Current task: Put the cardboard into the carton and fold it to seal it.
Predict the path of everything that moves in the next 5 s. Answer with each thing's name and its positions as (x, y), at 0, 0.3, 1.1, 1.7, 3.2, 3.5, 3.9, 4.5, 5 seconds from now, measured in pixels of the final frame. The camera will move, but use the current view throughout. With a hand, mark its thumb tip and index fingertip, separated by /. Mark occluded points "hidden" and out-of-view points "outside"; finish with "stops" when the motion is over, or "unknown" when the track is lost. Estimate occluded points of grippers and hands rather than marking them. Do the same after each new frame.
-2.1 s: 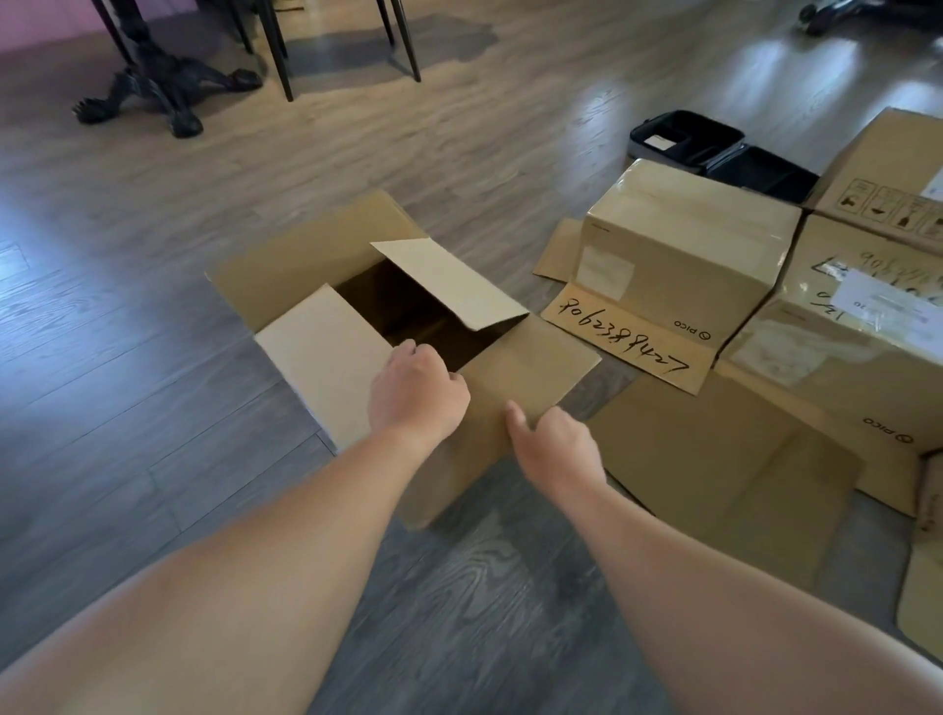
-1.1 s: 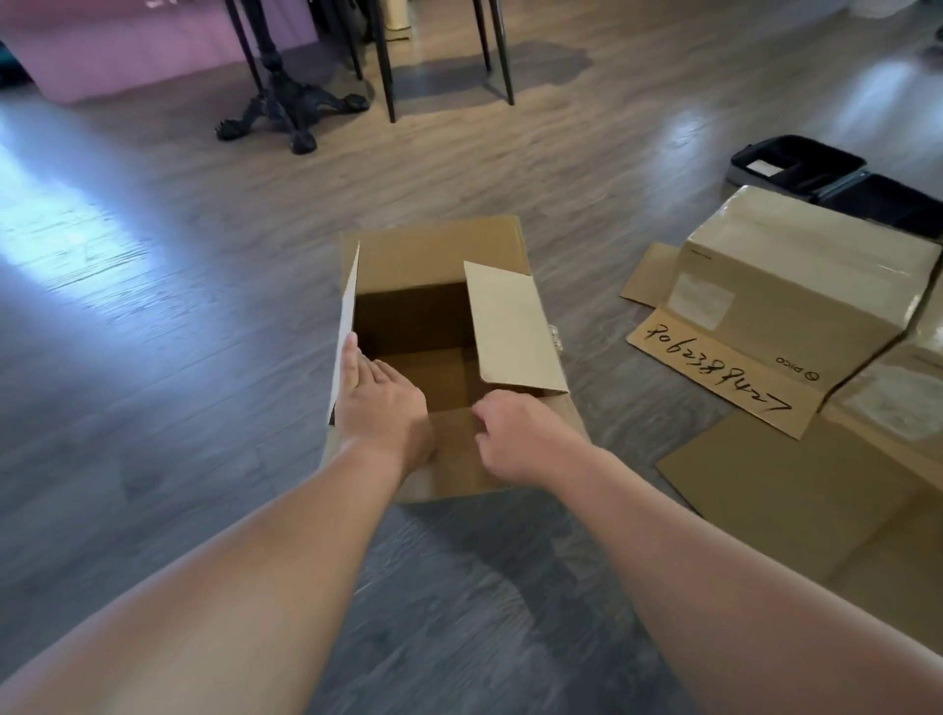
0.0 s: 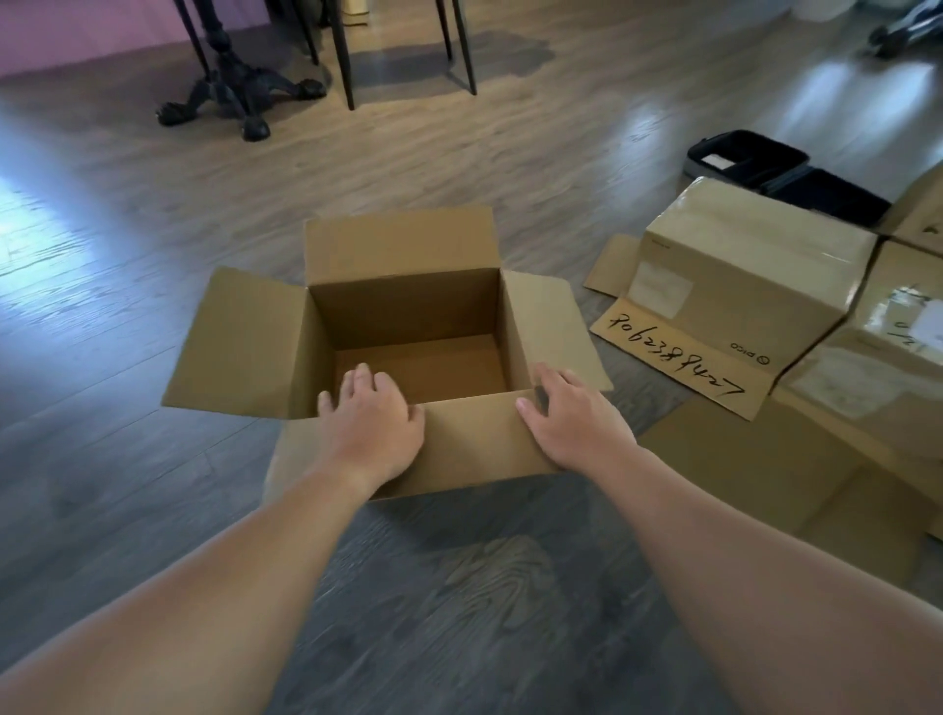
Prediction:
flat cardboard sheets: (796, 479) (796, 479) (802, 496) (805, 494) (800, 357) (573, 317) (400, 393) (398, 398) (393, 390)
left hand: (427, 396)/(396, 376) (576, 382)/(559, 368) (681, 474)/(664, 430) (712, 513)/(686, 492) (712, 382)/(668, 372) (544, 350)/(501, 355) (389, 432)/(363, 459) (335, 357)/(329, 362) (318, 364)/(308, 364)
right hand: (521, 394)/(543, 363) (636, 397)/(655, 377) (820, 576)/(836, 596) (824, 561)/(837, 588) (861, 402)/(868, 387) (653, 333)/(658, 311) (481, 388)/(473, 378) (450, 385)/(498, 389) (455, 383)/(480, 401)

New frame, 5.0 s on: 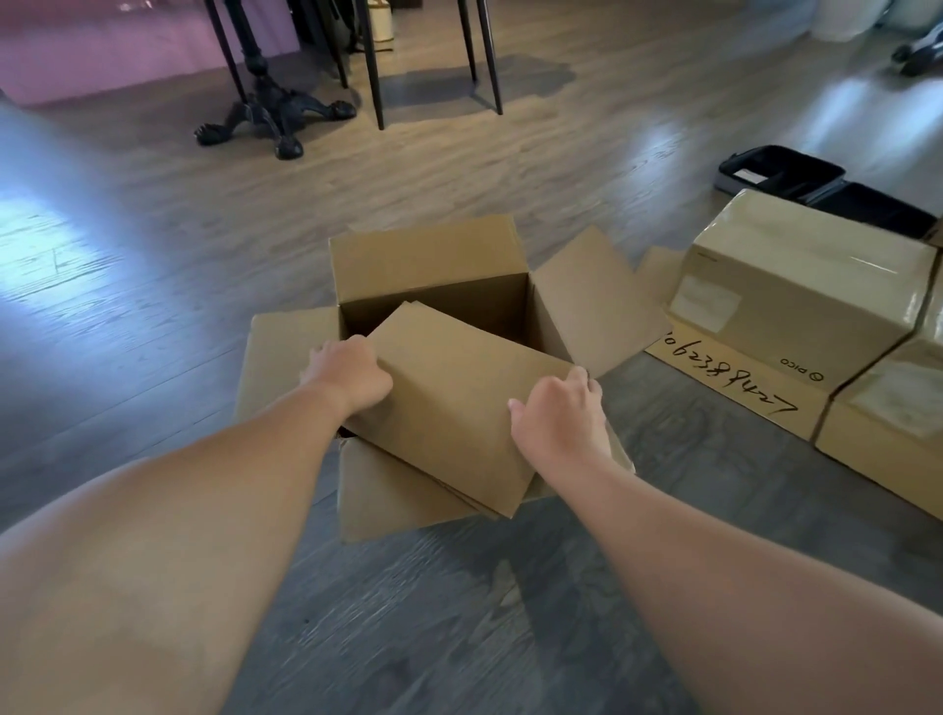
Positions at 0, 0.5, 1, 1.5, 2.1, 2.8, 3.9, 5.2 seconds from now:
brown carton marked 2/20: (439, 376) (439, 376) (439, 376) (444, 390) (448, 379) (457, 377) (455, 382) (510, 420)
flat cardboard sheets: (454, 401) (435, 391) (412, 357) (454, 402) (454, 402) (454, 402) hidden hidden
left hand: (373, 374)/(363, 374) (365, 392)/(324, 390) (355, 381)/(303, 398) (374, 411)/(368, 419) (316, 420)/(255, 398) (378, 373)/(375, 376) (346, 433)/(350, 375) (451, 462)/(422, 408)
right hand: (515, 394)/(540, 414) (517, 378)/(522, 387) (496, 352)/(515, 333) (506, 401)/(528, 417) (599, 389)/(614, 375) (562, 383)/(567, 340) (582, 366)/(566, 368) (635, 423)/(655, 445)

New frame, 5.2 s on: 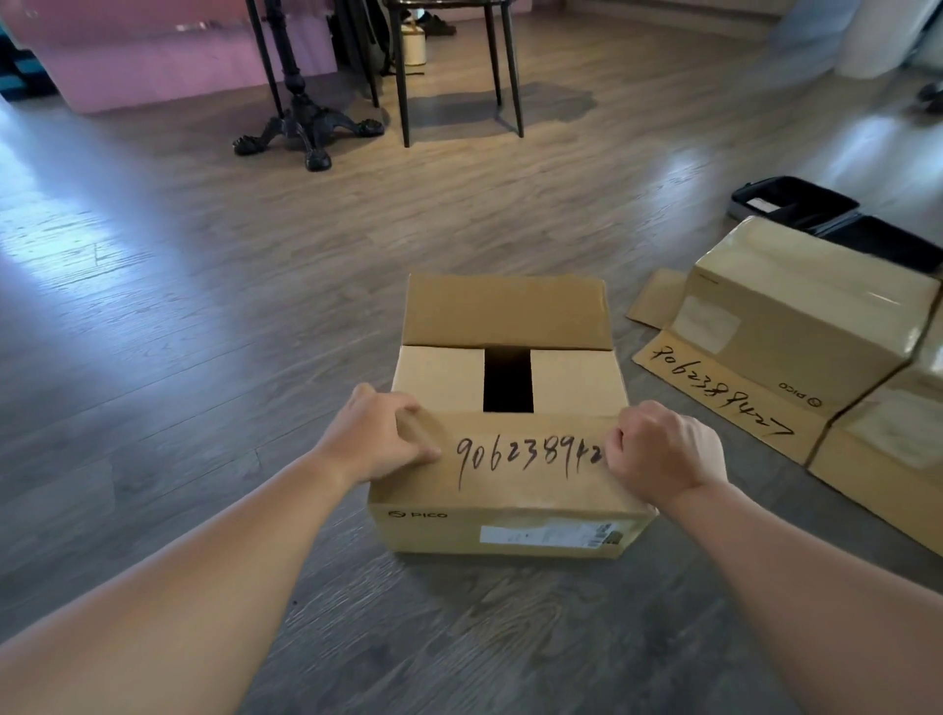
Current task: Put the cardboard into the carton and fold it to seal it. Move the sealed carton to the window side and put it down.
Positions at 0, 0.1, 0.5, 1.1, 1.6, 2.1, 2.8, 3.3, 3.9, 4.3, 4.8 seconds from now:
brown carton marked 2/20: (508, 427) (527, 435) (575, 481) (596, 460) (595, 469) (585, 458) (323, 169) hidden hidden outside outside
left hand: (442, 455)/(419, 405) (454, 467)/(436, 409) (478, 499)/(483, 426) (512, 467)/(483, 397) (527, 458)/(488, 362) (512, 425)/(491, 384) (135, 131)/(127, 104) unknown
right hand: (621, 430)/(638, 451) (629, 414)/(642, 436) (676, 398)/(698, 398) (724, 370)/(777, 307) (702, 451)/(728, 413) (685, 438)/(696, 418) (454, 105)/(493, 87) unknown

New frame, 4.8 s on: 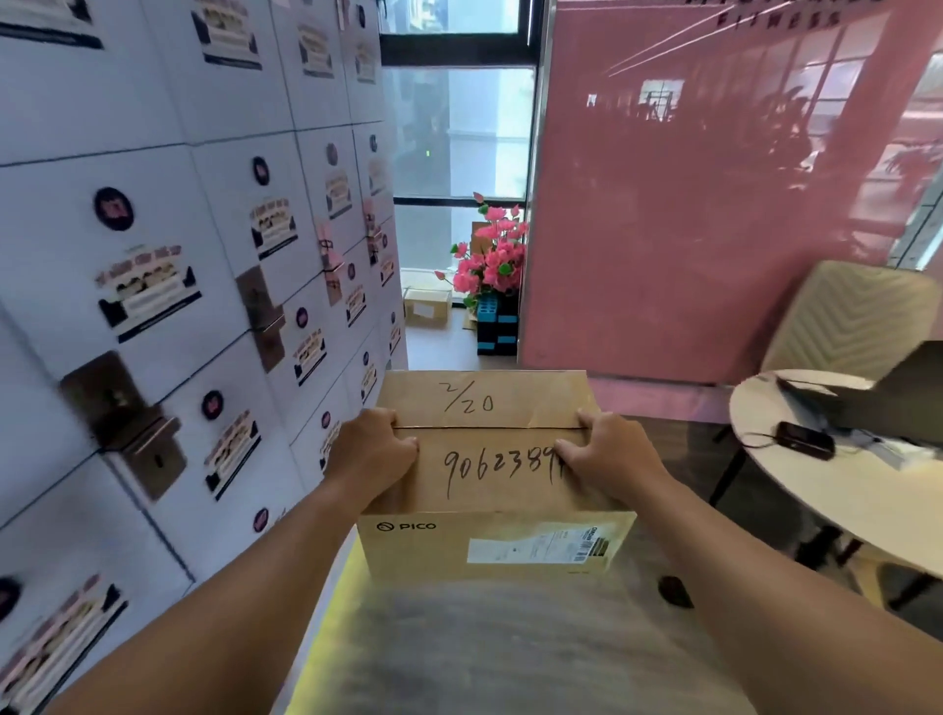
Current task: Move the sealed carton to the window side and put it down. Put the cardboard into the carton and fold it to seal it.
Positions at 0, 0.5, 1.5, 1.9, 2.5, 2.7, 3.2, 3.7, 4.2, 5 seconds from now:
brown carton marked 2/20: (491, 469) (489, 302) (456, 222) (444, 208) (414, 203) (408, 207) (395, 230) (386, 258) (386, 266) (388, 232)
left hand: (415, 431)/(410, 434) (443, 299)/(441, 302) (432, 225)/(431, 225) (421, 212)/(421, 212) (395, 206)/(394, 208) (390, 209)/(390, 209) (378, 231)/(375, 229) (371, 260)/(370, 258) (372, 270)/(370, 267) (404, 223)/(403, 228)
right hand: (553, 436)/(572, 424) (521, 302)/(531, 297) (474, 223)/(480, 217) (460, 210)/(464, 207) (430, 208)/(433, 207) (423, 211)/(426, 211) (408, 233)/(411, 232) (399, 264)/(402, 263) (399, 274)/(403, 270) (418, 225)/(425, 232)

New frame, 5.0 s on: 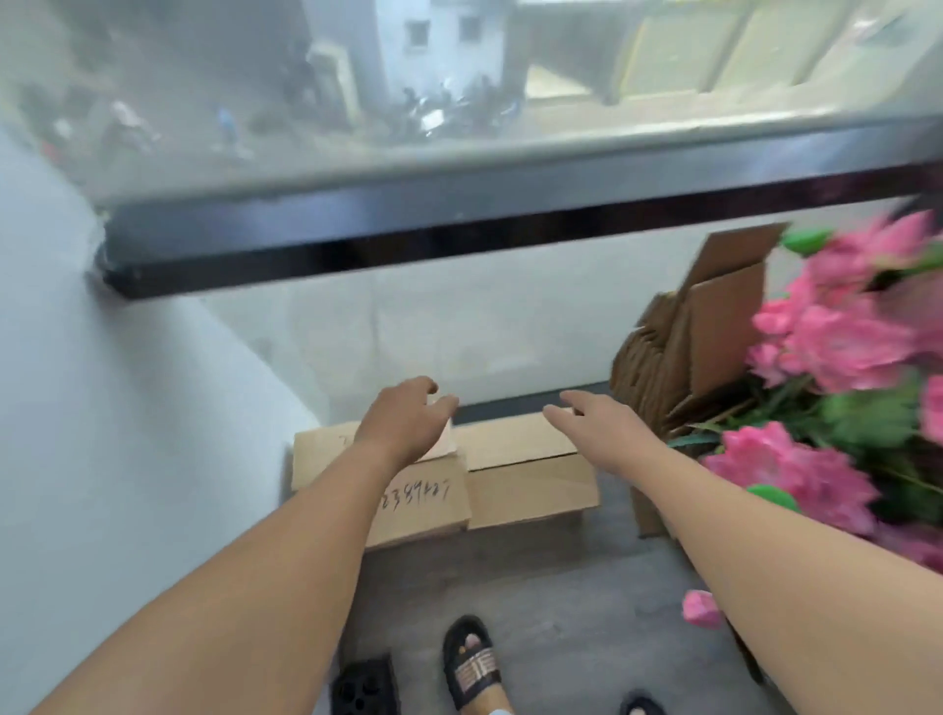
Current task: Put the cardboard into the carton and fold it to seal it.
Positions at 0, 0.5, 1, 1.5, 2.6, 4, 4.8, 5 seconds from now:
left hand: (459, 391)/(444, 384) outside outside unknown
right hand: (555, 404)/(568, 392) outside unknown

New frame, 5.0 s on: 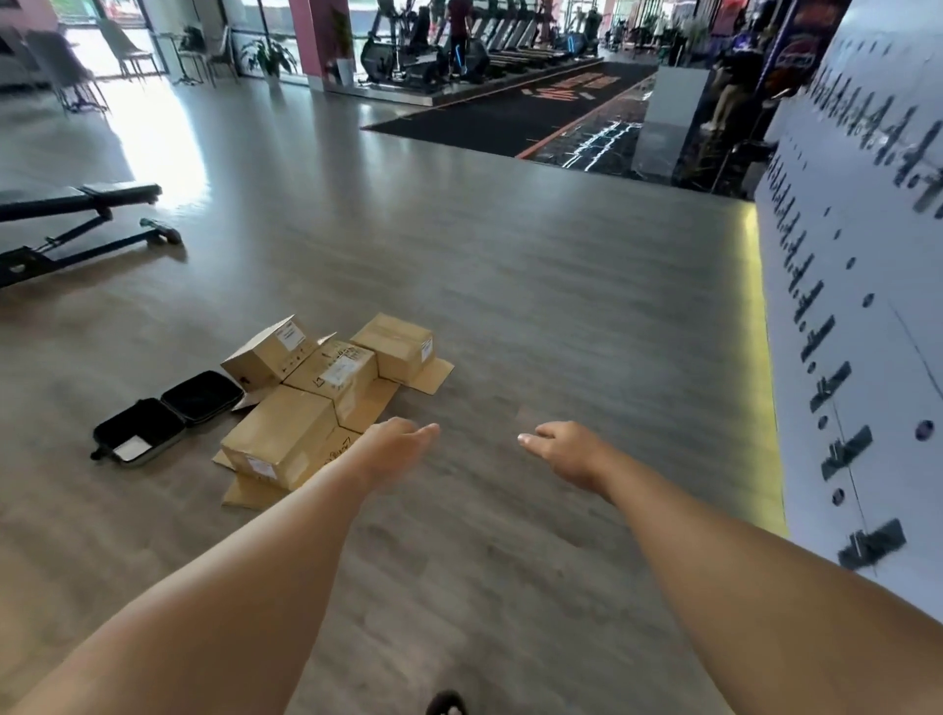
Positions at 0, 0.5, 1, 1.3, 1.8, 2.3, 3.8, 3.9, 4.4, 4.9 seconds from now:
taped brown carton with battery warning mark: (395, 348) (395, 348) (395, 348) (395, 348) (395, 348) (395, 348) (408, 319) (412, 317) (416, 314) (414, 306)
left hand: (438, 417)/(422, 450) (467, 285)/(461, 308) (446, 220)/(442, 238) (412, 197)/(408, 215) (388, 217)/(391, 233) (414, 293)/(425, 302) (415, 303)/(413, 304) (418, 303)/(416, 303) (424, 305)/(417, 307) (432, 292)/(427, 291)
right hand: (516, 430)/(533, 427) (518, 292)/(527, 311) (486, 215)/(495, 235) (448, 197)/(456, 210) (408, 214)/(407, 222) (418, 275)/(413, 281) (421, 304)/(424, 308) (421, 297)/(427, 302) stops

